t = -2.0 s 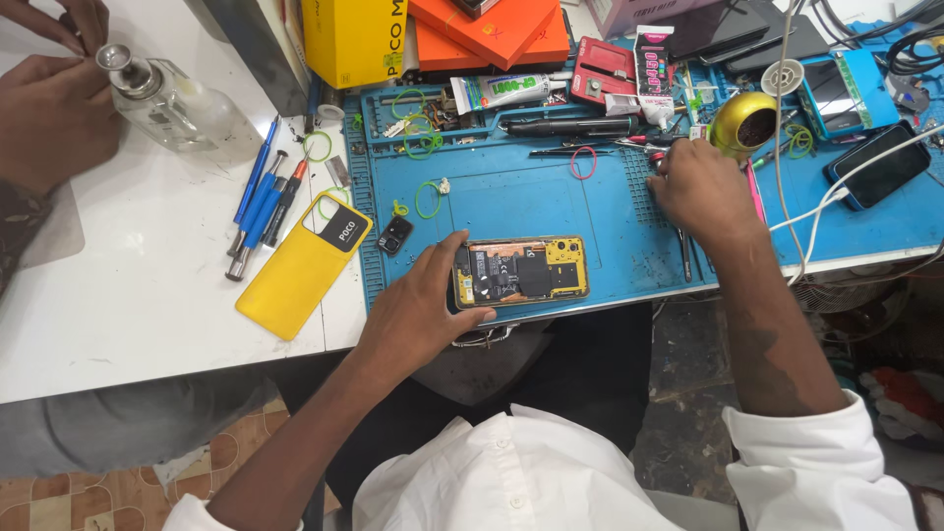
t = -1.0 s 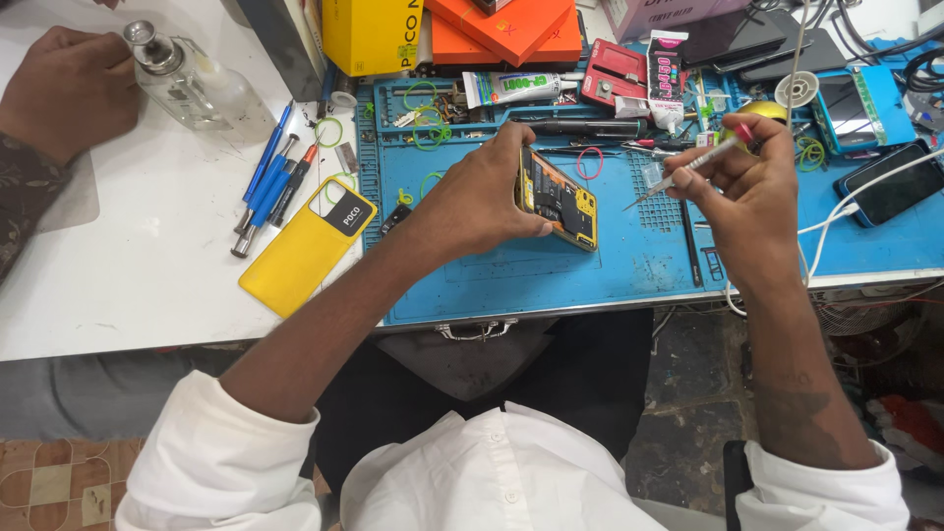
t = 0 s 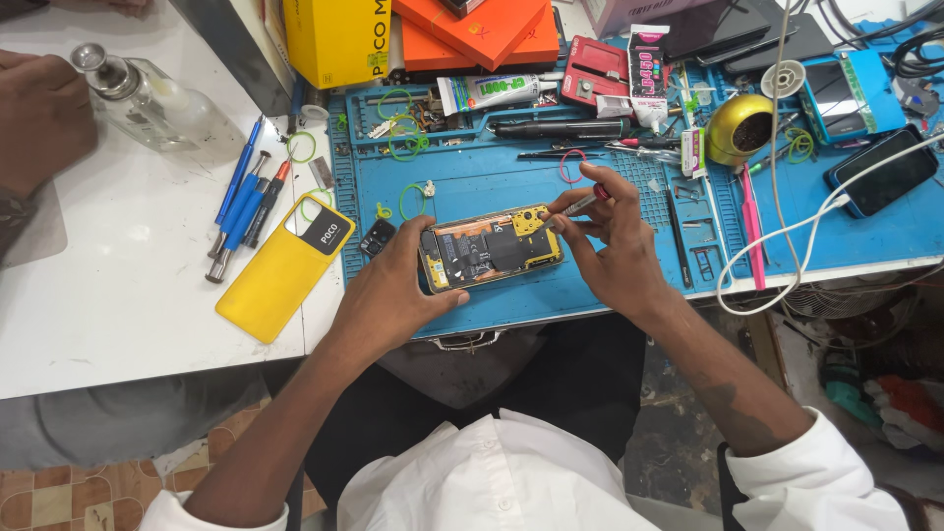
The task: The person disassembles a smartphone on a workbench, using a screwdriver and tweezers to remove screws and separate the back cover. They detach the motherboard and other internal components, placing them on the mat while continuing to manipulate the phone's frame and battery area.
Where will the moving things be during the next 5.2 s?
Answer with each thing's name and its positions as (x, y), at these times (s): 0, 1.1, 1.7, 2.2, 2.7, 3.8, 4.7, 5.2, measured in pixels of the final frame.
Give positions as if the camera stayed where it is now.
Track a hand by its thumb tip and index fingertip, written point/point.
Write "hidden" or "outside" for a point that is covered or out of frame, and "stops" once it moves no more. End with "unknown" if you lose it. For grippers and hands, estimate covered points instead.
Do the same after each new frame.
silver screwdriver with red cap: (577, 205) (547, 219) (554, 209) (547, 216) (540, 220) (506, 293) (615, 159) (584, 176)
left hand: (465, 302)/(425, 220) (456, 302)/(417, 221) (455, 298)/(417, 221) (456, 301)/(413, 220) (457, 300)/(416, 218) (443, 288)/(417, 196) (452, 297)/(413, 188) (465, 279)/(441, 204)
right hand: (558, 221)/(584, 169) (518, 249)/(550, 207) (539, 223)/(560, 196) (533, 233)/(548, 199) (538, 238)/(536, 207) (494, 305)/(501, 285) (593, 187)/(603, 139) (547, 283)/(531, 185)

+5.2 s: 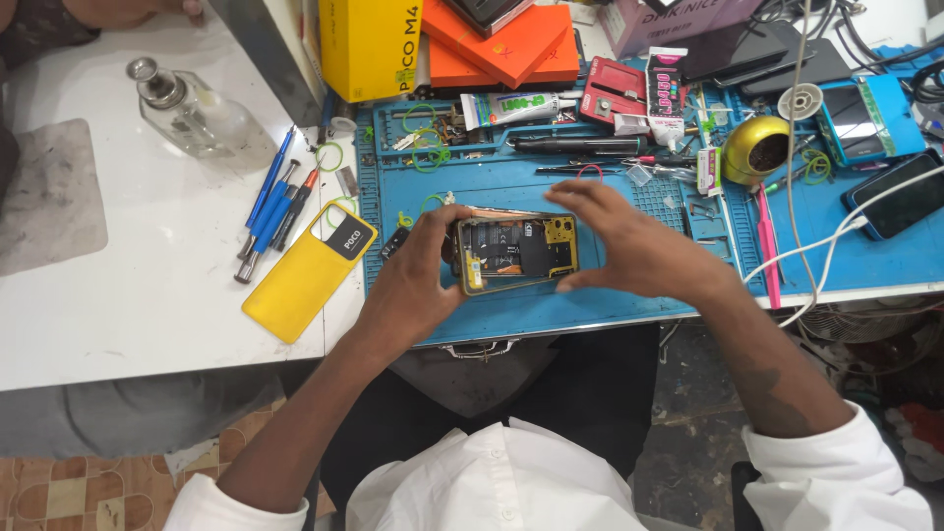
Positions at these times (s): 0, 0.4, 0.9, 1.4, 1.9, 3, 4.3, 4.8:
opened smartphone body with battery: (509, 251) (506, 245) (507, 249) (530, 269) (532, 268) (530, 263) (526, 244) (537, 256)
yellow phone midframe: (518, 251) (534, 241) (534, 249) (542, 263) (545, 262) (540, 257) (542, 250) (551, 252)
left hand: (482, 286)/(463, 211) (479, 288)/(450, 192) (483, 297)/(442, 195) (505, 326)/(464, 250) (499, 326)/(462, 256) (505, 323)/(475, 247) (509, 301)/(478, 236) (515, 314)/(485, 253)
right hand: (563, 292)/(550, 196) (557, 296)/(545, 207) (563, 296)/(550, 206) (579, 298)/(555, 211) (587, 293)/(559, 210) (573, 278)/(568, 207) (574, 260)/(568, 241) (574, 254)/(572, 227)

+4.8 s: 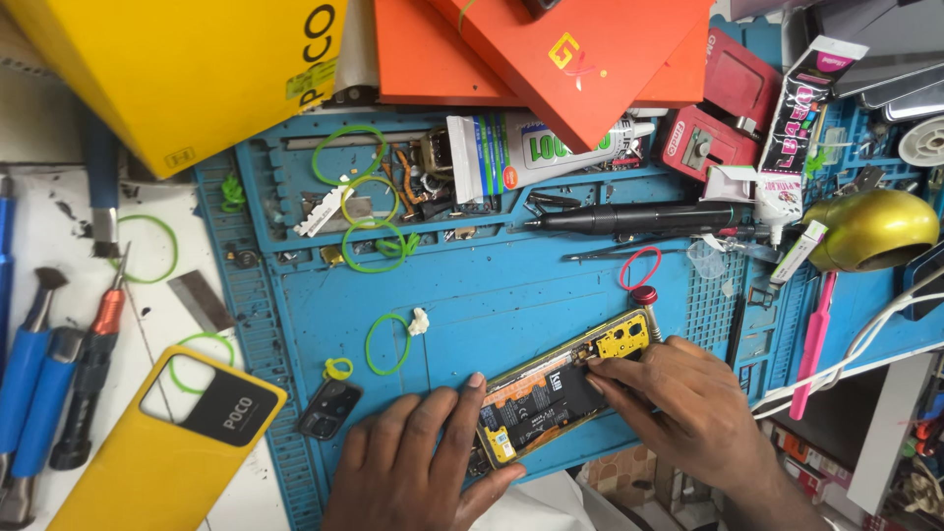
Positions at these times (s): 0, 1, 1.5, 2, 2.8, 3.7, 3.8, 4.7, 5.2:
yellow phone midframe: (566, 388) (568, 384) (568, 387) (565, 391) (677, 507) outside outside outside outside
left hand: (513, 473)/(468, 384) (520, 475)/(472, 389) (514, 470)/(471, 389) (518, 473)/(469, 389) outside/(536, 522) outside outside outside outside
right hand: (596, 388)/(602, 361) (589, 385)/(593, 355) (592, 388)/(592, 365) (662, 396)/(676, 398) (720, 437)/(717, 424) outside/(723, 526) outside/(716, 517) outside/(789, 527) outside/(771, 522)

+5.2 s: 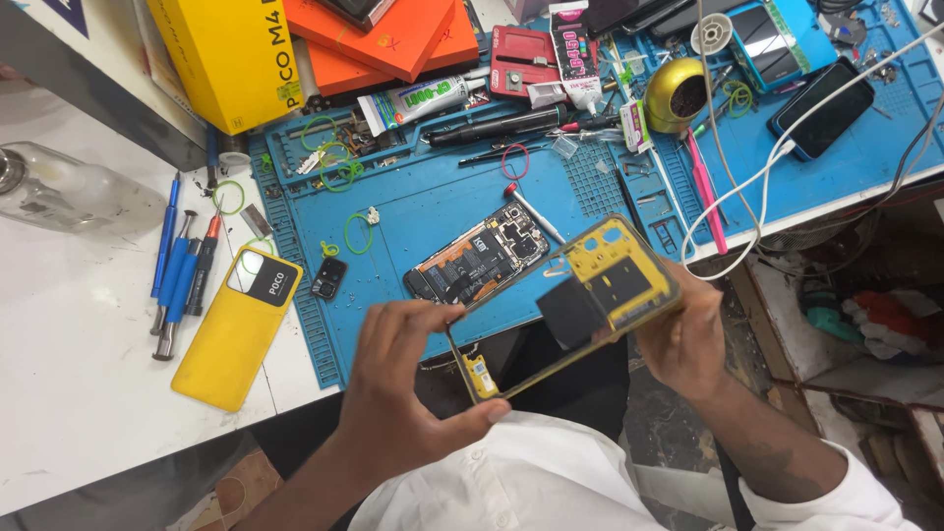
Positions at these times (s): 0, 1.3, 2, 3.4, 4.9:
yellow phone midframe: (563, 313) (561, 319) (559, 319) (550, 302) (422, 203)
left hand: (501, 409)/(456, 316) (438, 375)/(498, 375) (440, 378)/(497, 371) (422, 342)/(497, 371) (387, 259)/(334, 174)
right hand: (710, 301)/(619, 282) (653, 282)/(612, 275) (651, 281)/(607, 277) (628, 308)/(603, 289) (547, 304)/(543, 286)

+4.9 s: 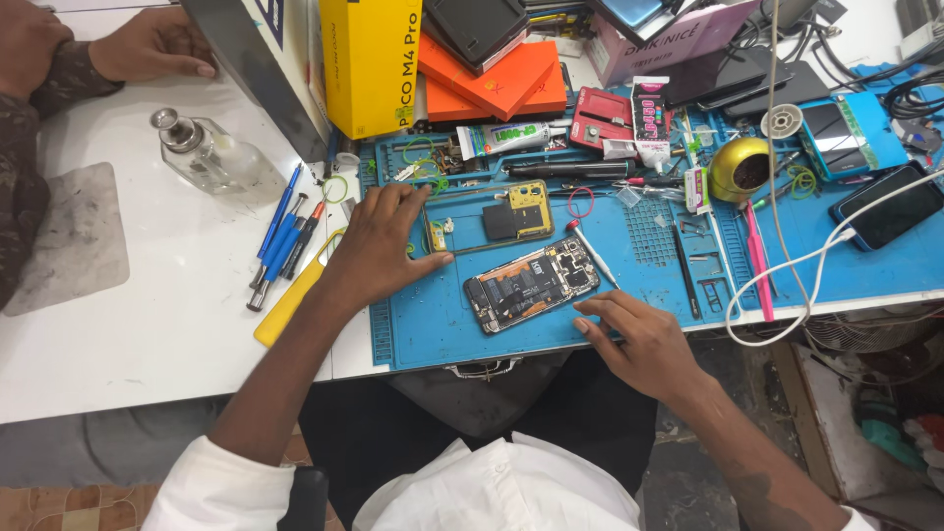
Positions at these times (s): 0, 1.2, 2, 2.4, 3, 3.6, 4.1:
yellow phone midframe: (488, 220) (482, 235) (503, 232) (516, 221) (642, 476) outside outside
left hand: (449, 263)/(422, 186) (504, 359)/(487, 331) (475, 252)/(455, 191) (463, 268)/(461, 237) outside/(588, 493) outside outside
right hand: (581, 326)/(581, 310) (588, 313)/(601, 312) (601, 324)/(609, 323) (612, 338)/(614, 331) (672, 465)/(656, 427) (697, 491)/(688, 469) (759, 530)/(781, 504)

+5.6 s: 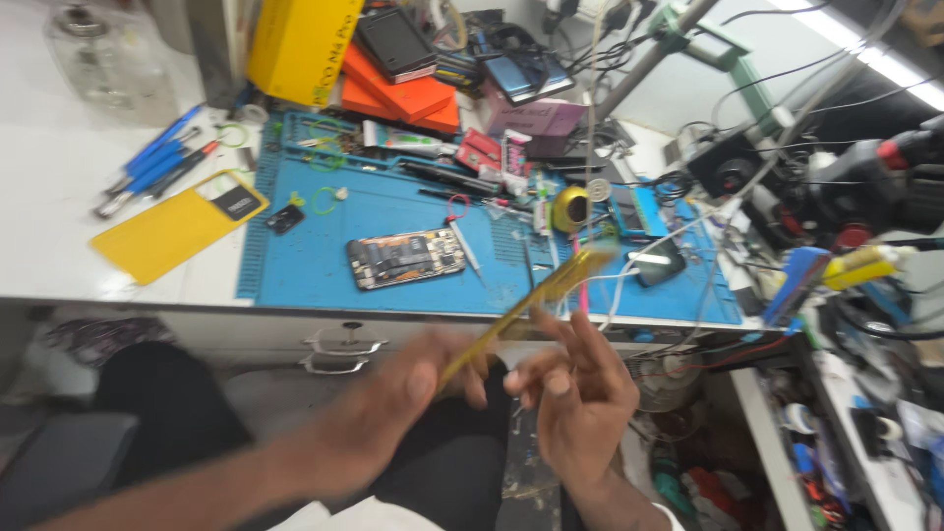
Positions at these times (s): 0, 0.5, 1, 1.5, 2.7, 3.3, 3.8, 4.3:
opened smartphone body with battery: (406, 258) (406, 258) (406, 258) (437, 257) (383, 300) (328, 378) (326, 395) (325, 410)
yellow phone midframe: (519, 314) (402, 179) (397, 192) stops
left hand: (432, 374)/(485, 354) (380, 199)/(360, 146) (402, 229)/(387, 170) (435, 281)/(429, 222) (406, 310)/(376, 279) (260, 337)/(364, 336) (239, 372)/(371, 377) (231, 414)/(350, 359)
right hand: (561, 370)/(580, 318) (501, 277)/(505, 257) (504, 275)/(504, 260) (502, 278)/(501, 265) (479, 294)/(473, 288) (408, 334)/(405, 321) (373, 383)/(370, 362) (360, 379)/(356, 359)

